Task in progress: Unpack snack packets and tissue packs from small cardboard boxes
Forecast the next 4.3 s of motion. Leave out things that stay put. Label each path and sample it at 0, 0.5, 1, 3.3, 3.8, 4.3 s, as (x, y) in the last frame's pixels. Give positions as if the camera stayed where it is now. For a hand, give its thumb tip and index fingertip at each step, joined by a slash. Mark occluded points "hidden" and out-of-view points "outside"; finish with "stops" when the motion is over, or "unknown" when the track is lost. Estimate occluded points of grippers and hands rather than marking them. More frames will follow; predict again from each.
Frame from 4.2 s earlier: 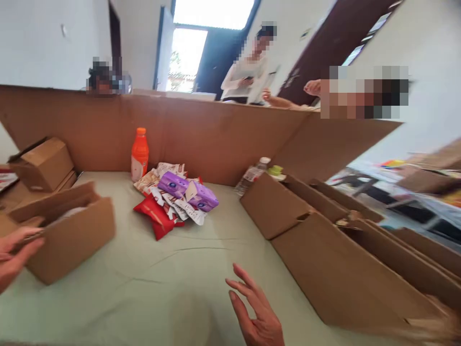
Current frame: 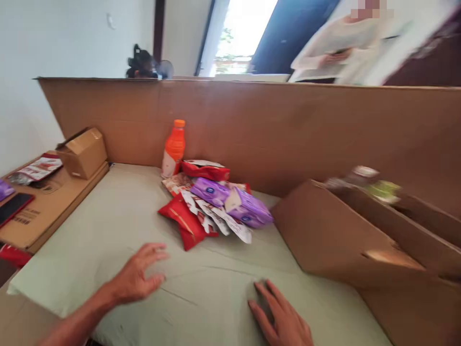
small open cardboard box: (84, 153) (84, 155) (135, 245) hidden (274, 299) (431, 326)
beige and red rice cracker packet: hidden hidden (137, 223) (214, 186) stops
left hand: (157, 273)/(167, 256) (81, 146)/(76, 145) (98, 235)/(99, 237) unknown

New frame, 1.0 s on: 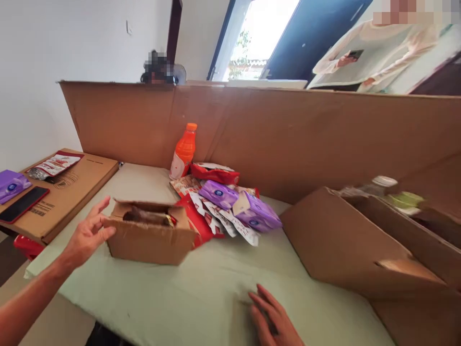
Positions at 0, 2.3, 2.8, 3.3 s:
small open cardboard box: (150, 234) hidden (282, 299) (452, 340)
beige and red rice cracker packet: (149, 217) (226, 186) stops

